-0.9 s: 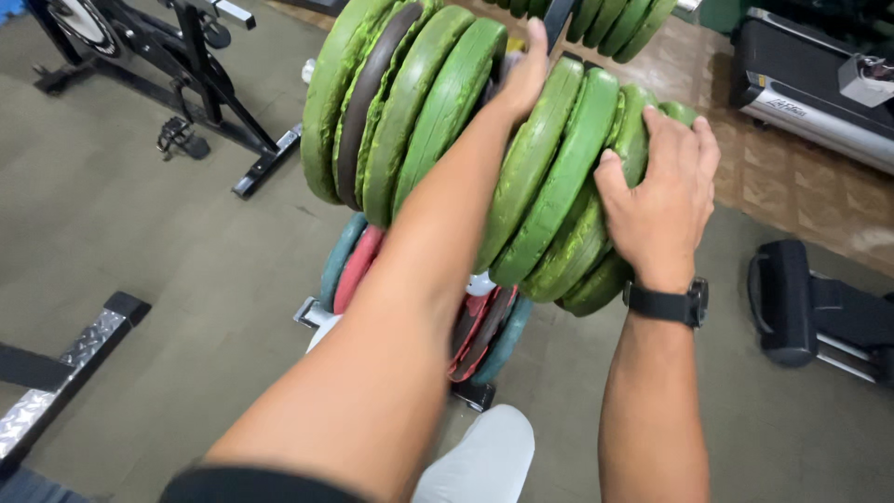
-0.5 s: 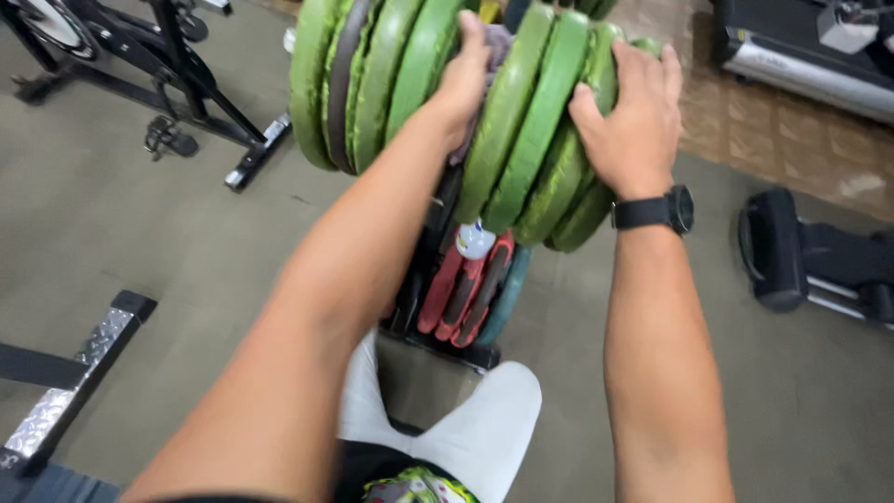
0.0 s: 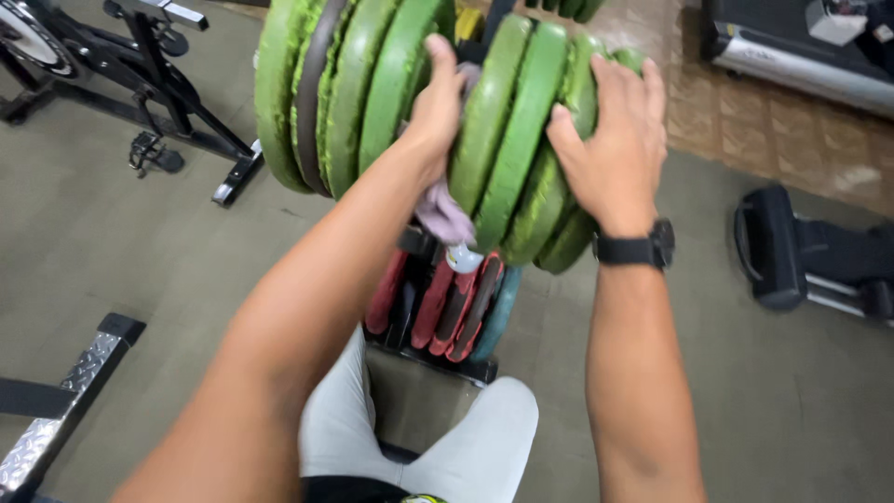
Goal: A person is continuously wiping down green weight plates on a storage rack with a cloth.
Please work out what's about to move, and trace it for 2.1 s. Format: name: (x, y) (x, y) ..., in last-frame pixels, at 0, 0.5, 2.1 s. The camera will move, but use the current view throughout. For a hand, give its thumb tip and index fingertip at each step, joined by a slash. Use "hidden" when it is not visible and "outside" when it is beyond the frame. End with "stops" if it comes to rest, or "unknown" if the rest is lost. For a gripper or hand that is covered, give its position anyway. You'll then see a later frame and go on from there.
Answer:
light purple cloth: (447, 196) (495, 26) (492, 19)
left hand: (436, 45)/(481, 77) outside/(494, 44) outside/(515, 17)
right hand: (565, 122)/(598, 71) (566, 119)/(601, 67) (560, 147)/(595, 86)

